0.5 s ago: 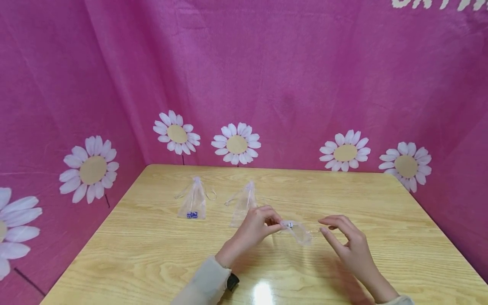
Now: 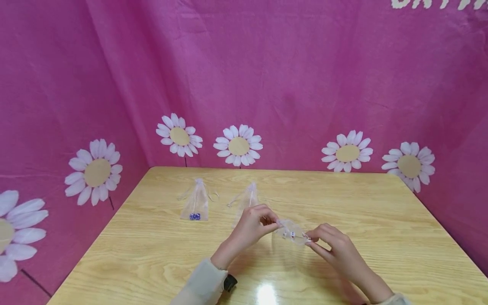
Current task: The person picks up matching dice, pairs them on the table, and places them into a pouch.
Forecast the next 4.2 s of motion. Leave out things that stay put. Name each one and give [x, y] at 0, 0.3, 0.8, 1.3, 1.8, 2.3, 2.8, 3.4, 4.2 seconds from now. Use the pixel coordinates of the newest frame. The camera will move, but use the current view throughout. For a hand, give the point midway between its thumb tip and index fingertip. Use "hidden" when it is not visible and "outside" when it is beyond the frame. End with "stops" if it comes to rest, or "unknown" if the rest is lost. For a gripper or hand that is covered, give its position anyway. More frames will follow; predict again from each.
sheer white drawstring pouch: [294, 232] [290, 226] [289, 223] [291, 227] [293, 233] [294, 228] [299, 223] [296, 217] [297, 218]
pair of white dice: [290, 235] [287, 234] [287, 235] [289, 238] [291, 246] [290, 238] [297, 233] stops
left hand: [281, 221] [276, 209] [275, 213] [270, 211] [263, 208] [261, 204] [270, 204] [274, 196] [272, 185]
right hand: [305, 236] [307, 229] [306, 225] [314, 219] [328, 217] [340, 213] [341, 204] [329, 193] [323, 195]

